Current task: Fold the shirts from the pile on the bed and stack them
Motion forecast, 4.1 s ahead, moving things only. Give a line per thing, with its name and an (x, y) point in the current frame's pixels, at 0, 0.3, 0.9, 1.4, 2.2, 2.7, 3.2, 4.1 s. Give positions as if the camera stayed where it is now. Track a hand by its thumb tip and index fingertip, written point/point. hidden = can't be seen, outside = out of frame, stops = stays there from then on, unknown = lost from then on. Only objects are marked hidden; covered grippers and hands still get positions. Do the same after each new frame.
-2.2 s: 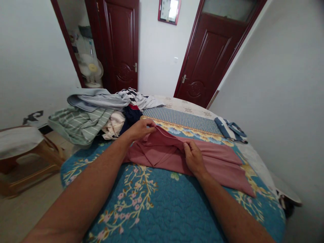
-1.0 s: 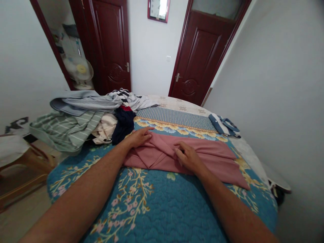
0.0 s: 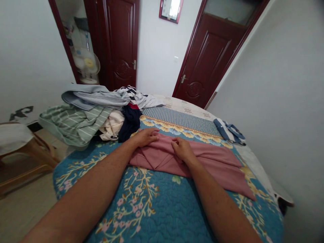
left hand: (159, 139)/(159, 132) (156, 140)/(157, 134) (139, 122)/(141, 120) (167, 147)/(172, 142) (176, 154)/(176, 146) (174, 155)/(175, 143) (170, 145)/(172, 141) (161, 136)/(161, 136)
right hand: (174, 141)/(172, 140) (172, 144)/(172, 145) (168, 142)/(166, 140) (170, 150)/(167, 142) (182, 159)/(185, 156) (190, 157)/(188, 156) (190, 160)/(185, 158) (189, 149)/(185, 145)

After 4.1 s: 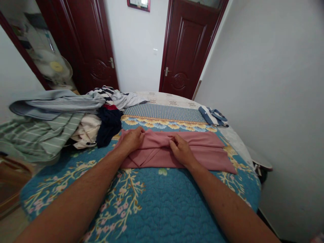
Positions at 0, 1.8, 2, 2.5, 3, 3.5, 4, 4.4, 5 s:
left hand: (144, 133)/(144, 133) (165, 149)/(166, 148) (163, 144)/(162, 146) (162, 143)/(164, 141) (158, 142)/(160, 140) (161, 145)/(161, 137) (161, 146)/(160, 136) (161, 146)/(158, 135) (162, 150)/(166, 141)
right hand: (171, 141)/(168, 138) (225, 206)/(222, 190) (223, 146)/(222, 142) (224, 145)/(223, 142) (222, 146)/(222, 146) (219, 141)/(222, 145) (219, 140)/(217, 143) (218, 141)/(216, 145) (224, 144)/(221, 144)

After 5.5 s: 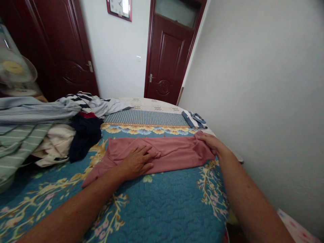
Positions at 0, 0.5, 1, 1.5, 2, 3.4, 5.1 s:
pink shirt: (155, 154) (146, 155) (146, 155) (146, 156) (146, 156) stops
left hand: (152, 165)/(159, 155) (150, 164)/(156, 156) (150, 158)/(154, 157) (154, 151)/(154, 155) (158, 148)/(158, 150) (164, 151)/(166, 148) unknown
right hand: (196, 137)/(195, 136) (164, 149)/(164, 144) (173, 141)/(169, 140) (160, 152)/(164, 149) (171, 149)/(169, 149) (174, 142)/(169, 136) (168, 145)/(168, 139)

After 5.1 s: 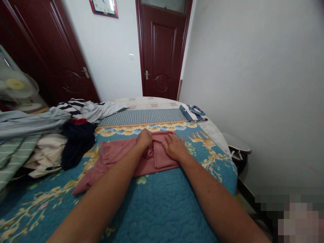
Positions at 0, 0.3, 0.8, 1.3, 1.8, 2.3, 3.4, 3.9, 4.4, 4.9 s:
right hand: (163, 143)/(164, 137) (163, 143)/(163, 138) (172, 139)/(170, 133) (182, 134)/(179, 131) (179, 130)/(176, 131) (176, 128)/(176, 127) (175, 131)/(172, 130) (174, 130)/(174, 127) (166, 139)/(171, 133) (172, 157)/(176, 145)

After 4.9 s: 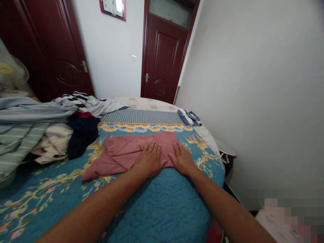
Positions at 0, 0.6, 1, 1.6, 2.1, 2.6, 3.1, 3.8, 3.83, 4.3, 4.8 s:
pink shirt: (140, 153) (141, 152) (144, 151) (123, 155) (129, 154) (129, 154) (129, 153) (129, 152) (129, 151) (129, 154) (130, 154)
left hand: (167, 161)/(163, 148) (108, 139)/(109, 140) (104, 140)/(105, 142) (103, 140)/(105, 142) (132, 146)/(133, 143) (140, 157)/(143, 150) (148, 167)/(149, 164) (153, 165)/(148, 165) (151, 163)/(147, 164) (139, 156)/(137, 154) (141, 159)/(134, 150)
right hand: (171, 154)/(174, 144) (174, 143)/(176, 148) (174, 138)/(174, 139) (131, 143)/(131, 142) (143, 145)/(141, 138) (161, 135)/(158, 134) (155, 133)/(154, 135) (147, 140)/(143, 139) (148, 139)/(144, 138) (153, 134)/(149, 130) (152, 134)/(150, 132)

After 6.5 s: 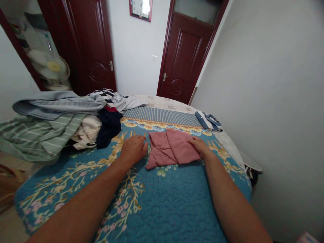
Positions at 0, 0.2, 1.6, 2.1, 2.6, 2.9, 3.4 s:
pink shirt: (172, 148) (172, 148) (154, 150) (154, 151) (164, 149) stops
left hand: (147, 143)/(146, 141) (147, 143)/(146, 141) (151, 145)/(150, 136) (153, 135)/(152, 132) (149, 150)/(141, 153) (152, 133)/(146, 141) (152, 135)/(149, 138)
right hand: (187, 141)/(186, 140) (187, 139)/(186, 137) (158, 152)/(160, 139) (159, 159)/(161, 141) (183, 140)/(178, 133) (187, 137)/(183, 138) (178, 138)/(176, 138)

